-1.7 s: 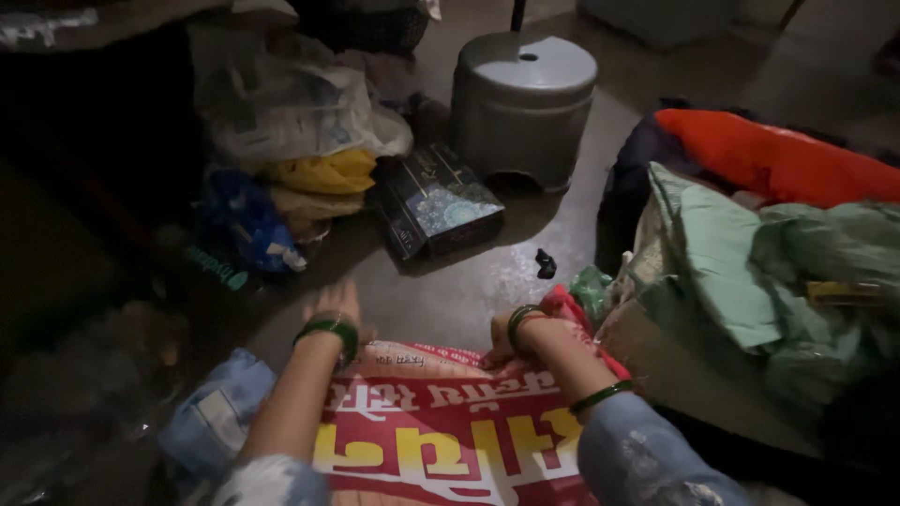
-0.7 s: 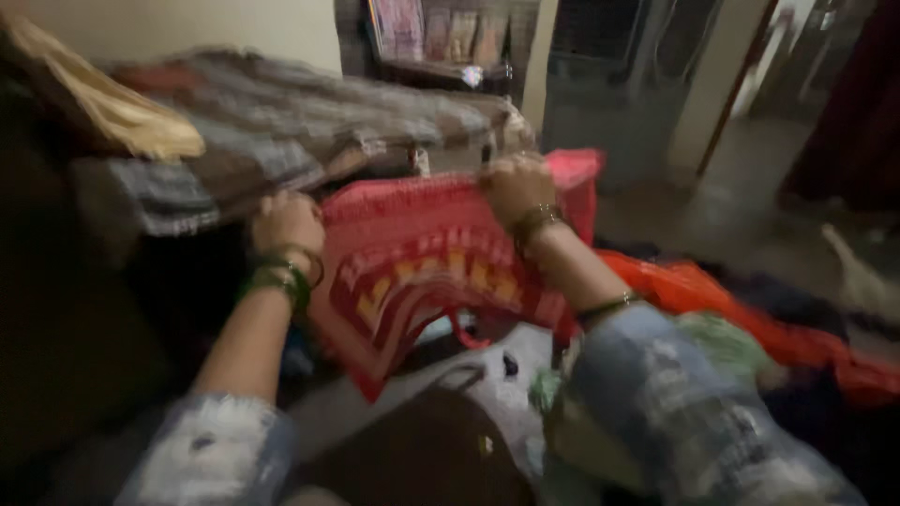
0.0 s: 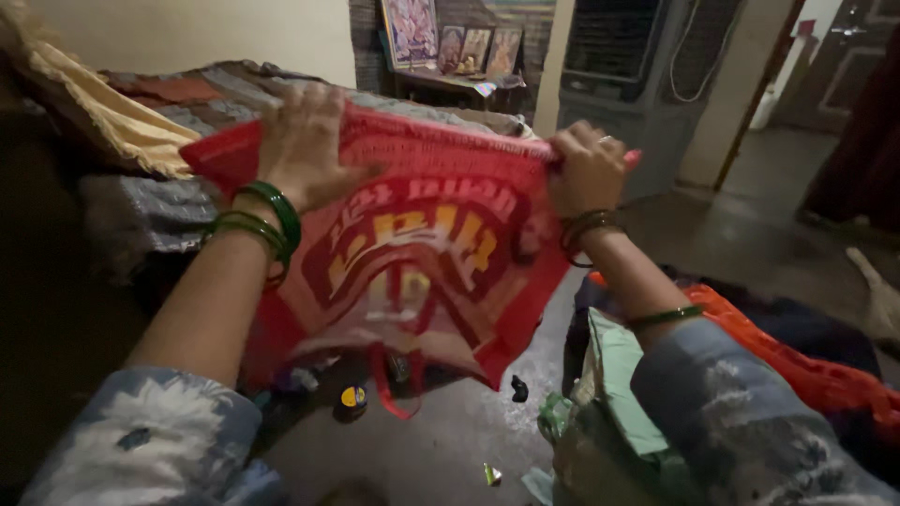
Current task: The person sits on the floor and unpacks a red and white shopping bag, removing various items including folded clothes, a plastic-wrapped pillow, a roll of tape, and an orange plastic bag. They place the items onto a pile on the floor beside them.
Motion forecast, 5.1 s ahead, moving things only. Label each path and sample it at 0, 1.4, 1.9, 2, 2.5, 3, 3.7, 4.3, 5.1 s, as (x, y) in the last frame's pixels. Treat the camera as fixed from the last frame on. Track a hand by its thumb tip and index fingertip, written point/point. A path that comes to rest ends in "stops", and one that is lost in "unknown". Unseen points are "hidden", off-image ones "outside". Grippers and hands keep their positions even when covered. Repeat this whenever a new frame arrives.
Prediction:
red and white printed shopping bag: (408, 253) (464, 346) (434, 290) (447, 304) (423, 418) (423, 427) (435, 418) (405, 388) (423, 388)
left hand: (377, 159)/(338, 117) (405, 238)/(424, 217) (287, 205)/(298, 193) (284, 193)/(293, 191) (307, 304)/(273, 293) (396, 462)/(393, 457) (284, 313)/(286, 318) (285, 342)/(291, 310) (277, 314)/(264, 305)
right hand: (544, 166)/(543, 159) (520, 217)/(522, 202) (571, 167)/(570, 168) (565, 180)/(568, 172) (481, 295)/(484, 252) (510, 396)/(508, 385) (537, 292)/(534, 284) (492, 347)/(494, 315) (552, 316)/(532, 298)

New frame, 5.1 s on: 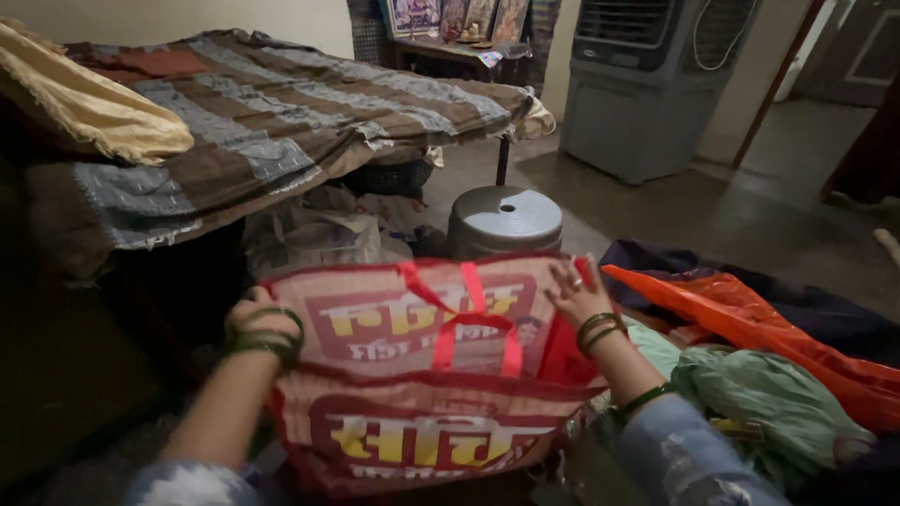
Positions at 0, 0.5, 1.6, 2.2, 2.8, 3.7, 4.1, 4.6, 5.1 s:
red and white printed shopping bag: (429, 379) (421, 363) (426, 374) (429, 376) (501, 374) (449, 327) stops
sheer light green cloth: (759, 405) (759, 405) (759, 405) (759, 405) (759, 405) (790, 447) (790, 364) (787, 359) (782, 309)
left hand: (279, 304)/(265, 293) (339, 374)/(351, 316) (392, 362)/(407, 289) (391, 352)/(390, 330) (485, 334)/(479, 312) (740, 375)/(735, 352) (711, 197)/(699, 199) (673, 190)/(659, 159) (765, 152)/(749, 114)
right hand: (564, 307)/(543, 288) (505, 384)/(482, 308) (480, 417)/(454, 374) (469, 415)/(461, 384) (535, 346)/(539, 292) (829, 415)/(822, 373) (773, 343)/(777, 327) (786, 143)/(770, 141) (779, 160)/(756, 153)

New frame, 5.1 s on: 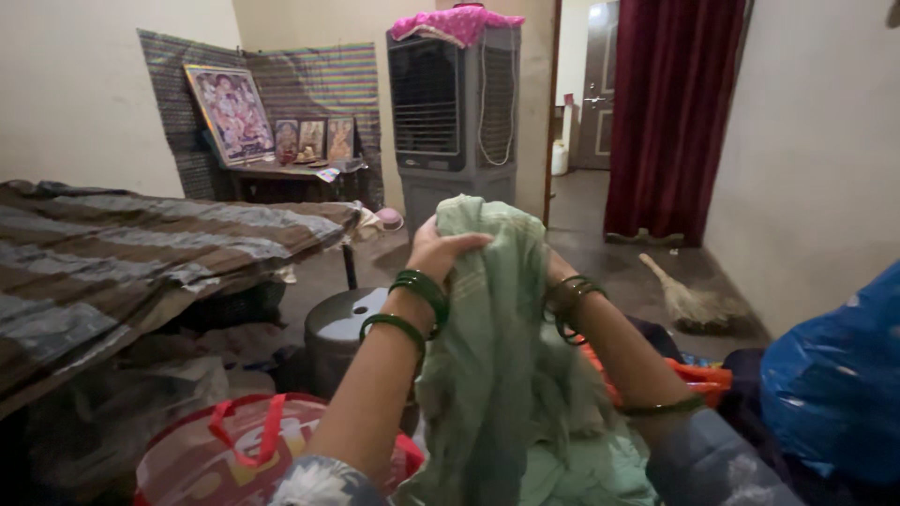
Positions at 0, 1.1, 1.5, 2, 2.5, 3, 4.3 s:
sheer light green cloth: (495, 351) (499, 364) (506, 349) (464, 368) (490, 388) (485, 405) (426, 390)
left hand: (488, 238)/(475, 213) (491, 258)/(485, 250) (473, 255)/(454, 218) (366, 249)/(368, 238) (422, 269)/(423, 262) (462, 290)/(465, 284) (359, 272)/(372, 262)
right hand: (514, 236)/(504, 232) (528, 272)/(518, 253) (521, 244)/(506, 229) (545, 267)/(542, 265) (545, 279)/(534, 276) (514, 282)/(507, 274) (506, 289)/(498, 281)

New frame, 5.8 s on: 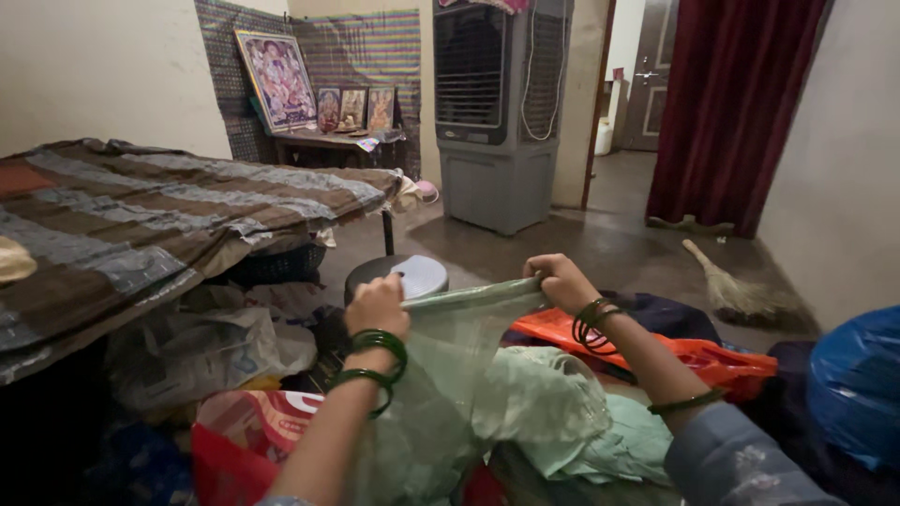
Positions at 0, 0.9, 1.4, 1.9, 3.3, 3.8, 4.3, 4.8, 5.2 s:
sheer light green cloth: (443, 387) (448, 416) (444, 417) (462, 409) (468, 443) (473, 459) (457, 444) (454, 396) (464, 393)
left hand: (393, 299)/(398, 293) (400, 349)/(401, 330) (364, 366)/(361, 362) (352, 325)/(368, 325) (384, 387)/(392, 382) (429, 405)/(429, 385) (430, 377)/(435, 360) (302, 341)/(307, 334) (454, 280)/(459, 280)
right hand: (542, 282)/(531, 284) (531, 348)/(536, 331) (571, 328)/(573, 326) (604, 314)/(605, 320) (562, 339)/(579, 330) (477, 406)/(478, 403) (465, 374)/(466, 371) (591, 282)/(594, 288) (482, 264)/(479, 267)

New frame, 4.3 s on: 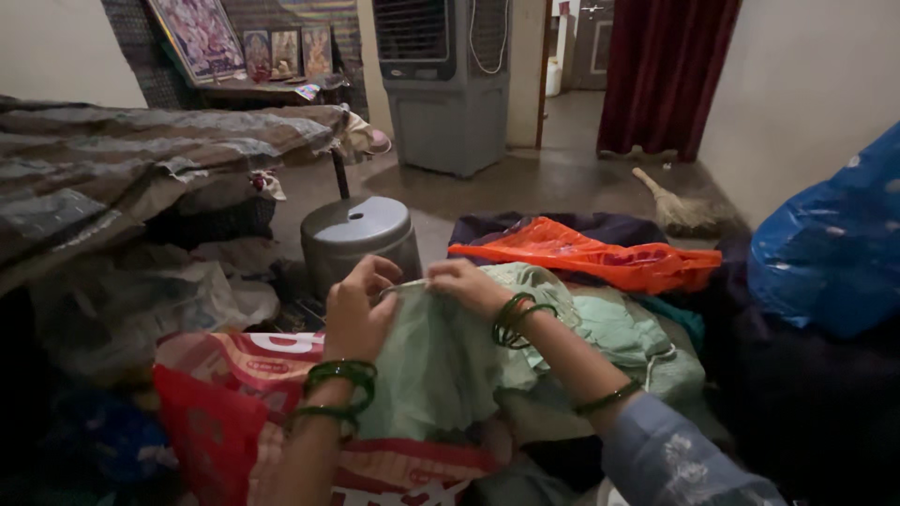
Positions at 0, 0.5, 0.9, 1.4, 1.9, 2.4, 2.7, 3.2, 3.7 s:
sheer light green cloth: (429, 358) (420, 316) (431, 309) (434, 321) (435, 340) (441, 342) (443, 333) (451, 326) (454, 342)
left hand: (392, 292)/(396, 274) (248, 279)/(253, 271) (408, 196)/(413, 198) (375, 223)/(381, 225) (348, 261)/(357, 249) (447, 241)/(442, 234) (388, 268)/(395, 261) (282, 272)/(291, 270) (454, 228)/(446, 222)
right hand: (429, 293)/(430, 292) (548, 189)/(550, 197) (436, 175)/(432, 182) (460, 218)/(473, 219) (535, 219)/(528, 213) (463, 260)/(456, 252) (496, 246)/(498, 244) (592, 232)/(597, 236) (475, 249)/(464, 235)

